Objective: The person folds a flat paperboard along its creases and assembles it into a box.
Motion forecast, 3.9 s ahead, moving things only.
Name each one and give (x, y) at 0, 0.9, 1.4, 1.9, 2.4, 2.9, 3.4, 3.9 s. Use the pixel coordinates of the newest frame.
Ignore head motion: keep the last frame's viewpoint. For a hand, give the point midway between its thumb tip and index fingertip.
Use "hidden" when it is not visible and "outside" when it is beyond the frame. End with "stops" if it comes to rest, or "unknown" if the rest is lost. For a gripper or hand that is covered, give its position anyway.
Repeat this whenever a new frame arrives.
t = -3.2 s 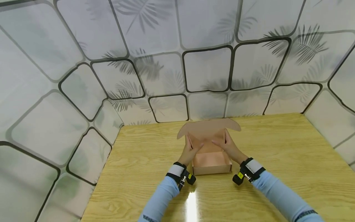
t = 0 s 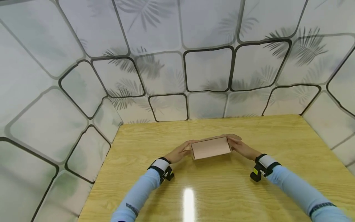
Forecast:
left hand: (195, 144) (195, 140) (191, 141) stops
right hand: (225, 138) (227, 135) (224, 139) (226, 140) (225, 140) (223, 145) (224, 138) (224, 140)

